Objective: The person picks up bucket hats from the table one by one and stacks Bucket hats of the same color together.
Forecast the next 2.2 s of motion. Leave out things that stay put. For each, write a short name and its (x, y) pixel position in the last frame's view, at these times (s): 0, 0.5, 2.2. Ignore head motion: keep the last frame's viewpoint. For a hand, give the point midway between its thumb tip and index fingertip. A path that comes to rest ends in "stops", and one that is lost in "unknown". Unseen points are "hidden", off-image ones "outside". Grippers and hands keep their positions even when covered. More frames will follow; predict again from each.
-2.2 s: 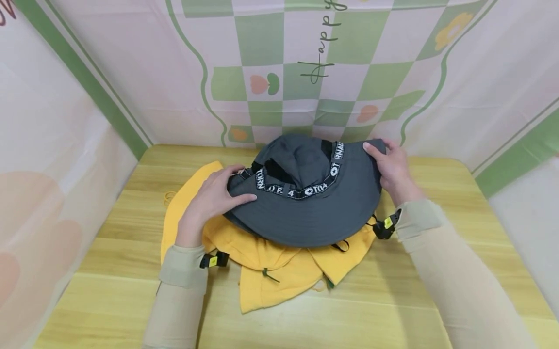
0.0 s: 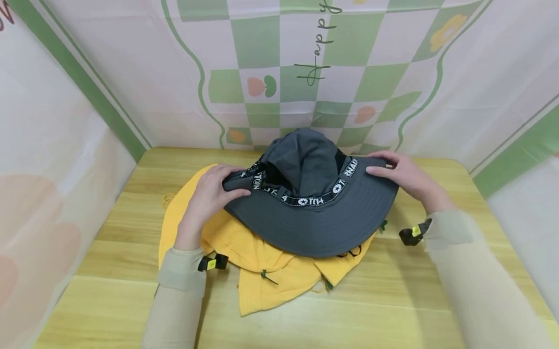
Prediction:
stack of dark gray bucket hats: (309, 197) (313, 199) (325, 198)
right hand: (375, 163) (396, 172) (416, 178)

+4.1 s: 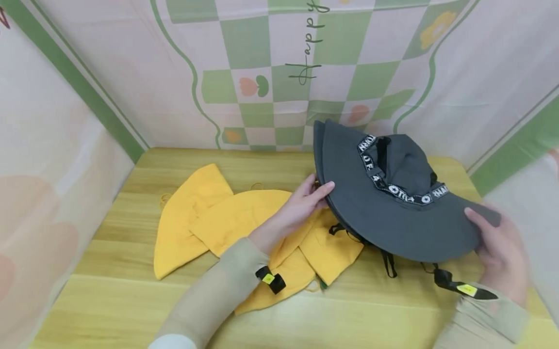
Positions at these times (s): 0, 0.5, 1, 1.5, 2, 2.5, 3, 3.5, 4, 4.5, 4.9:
stack of dark gray bucket hats: (395, 194) (413, 206) (421, 208) (433, 210) stops
yellow bucket hat with green sprout: (332, 247) (332, 247) (332, 247) (332, 247) (332, 247) (332, 247) (335, 216) (329, 213) (316, 207) (309, 200) (309, 194)
yellow bucket hat with green sprout: (245, 219) (245, 219) (245, 219) (245, 219) (245, 219) (245, 219) (245, 219) (249, 223) (237, 219) (224, 215) (224, 215)
yellow bucket hat with green sprout: (290, 275) (290, 275) (290, 275) (290, 275) (290, 275) (290, 275) (283, 275) (276, 275) (270, 275) (267, 261) (267, 261)
yellow bucket hat with green sprout: (183, 218) (183, 218) (183, 218) (183, 218) (183, 218) (183, 218) (183, 218) (179, 215) (169, 211) stops
left hand: (344, 178) (365, 183) (369, 180) (367, 181) (374, 191) (363, 210) (352, 274) (337, 262) (325, 247) (327, 230) (323, 219)

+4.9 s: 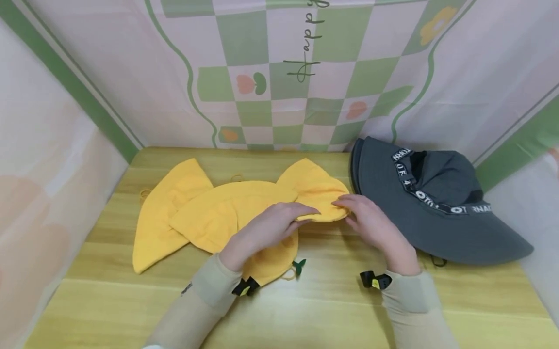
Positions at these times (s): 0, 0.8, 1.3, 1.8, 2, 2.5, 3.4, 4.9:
yellow bucket hat with green sprout: (313, 193) (323, 189) (318, 190) (316, 190) (314, 187) (321, 183) (323, 198) (341, 190)
yellow bucket hat with green sprout: (227, 211) (227, 211) (227, 211) (227, 211) (227, 211) (227, 211) (227, 211) (238, 200)
left hand: (323, 219) (313, 188) (298, 177) (287, 169) (283, 167) (278, 164) (279, 189) (269, 224)
right hand: (352, 211) (370, 187) (376, 180) (371, 188) (373, 186) (383, 177) (375, 183) (395, 179)

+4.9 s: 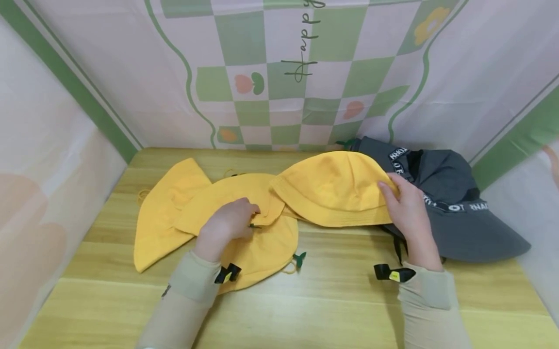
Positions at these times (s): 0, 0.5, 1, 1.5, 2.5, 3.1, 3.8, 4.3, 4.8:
yellow bucket hat with green sprout: (339, 188) (345, 178) (337, 180) (326, 180) (303, 178) (300, 179) (301, 178) (310, 173) (304, 169)
yellow bucket hat with green sprout: (236, 196) (256, 188) (274, 199) (288, 197) (292, 195) (294, 195) (297, 192) (306, 190) (310, 188)
yellow bucket hat with green sprout: (260, 250) (260, 250) (260, 250) (260, 250) (260, 250) (260, 250) (260, 250) (260, 250) (275, 238)
left hand: (267, 223) (250, 192) (264, 190) (285, 187) (290, 181) (295, 184) (296, 182) (294, 194) (294, 256)
right hand: (392, 178) (401, 174) (388, 175) (369, 179) (340, 193) (334, 195) (339, 191) (353, 184) (362, 181)

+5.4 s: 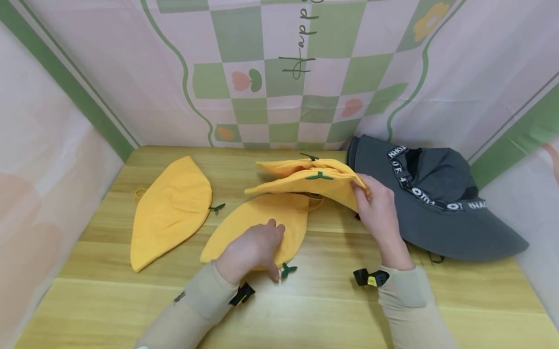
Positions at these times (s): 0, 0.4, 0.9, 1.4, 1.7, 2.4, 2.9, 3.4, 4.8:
yellow bucket hat with green sprout: (301, 165) (304, 162) (303, 164) (300, 171) (298, 170) (292, 169) (293, 169) (298, 166) (293, 152)
yellow bucket hat with green sprout: (310, 183) (313, 180) (310, 181) (303, 187) (298, 184) (296, 181) (296, 180) (300, 175) (293, 159)
yellow bucket hat with green sprout: (260, 225) (267, 215) (277, 209) (287, 208) (294, 203) (296, 198) (297, 198) (298, 196) (306, 189)
left hand: (291, 259) (284, 236) (293, 237) (304, 217) (310, 204) (304, 189) (301, 187) (298, 182) (221, 213)
right hand: (362, 179) (366, 178) (361, 178) (355, 180) (352, 182) (338, 192) (331, 201) (344, 194) (357, 184)

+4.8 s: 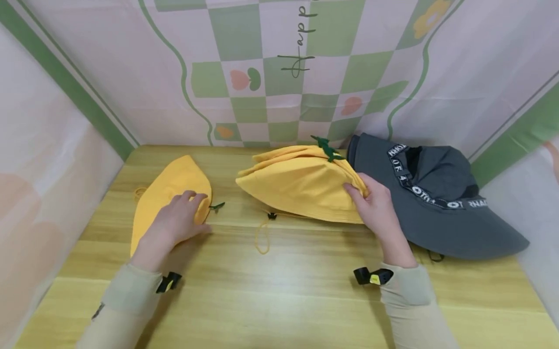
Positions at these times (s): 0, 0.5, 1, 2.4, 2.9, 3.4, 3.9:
yellow bucket hat with green sprout: (293, 151) (292, 236) (298, 250) (282, 241) (282, 241) hidden hidden
yellow bucket hat with green sprout: (293, 158) (294, 230) (298, 244) (282, 235) (282, 235) hidden hidden
yellow bucket hat with green sprout: (306, 188) (305, 194) (300, 204) (287, 198) (287, 198) (287, 198) hidden
yellow bucket hat with green sprout: (170, 203) (168, 202) (167, 193) (163, 166) (201, 187) (261, 192) (277, 194)
left hand: (221, 212) (202, 216) (192, 200) (143, 145) (187, 146) (251, 153) (274, 155)
right hand: (357, 183) (351, 184) (346, 190) (339, 205) (337, 207) (337, 199) (336, 201)

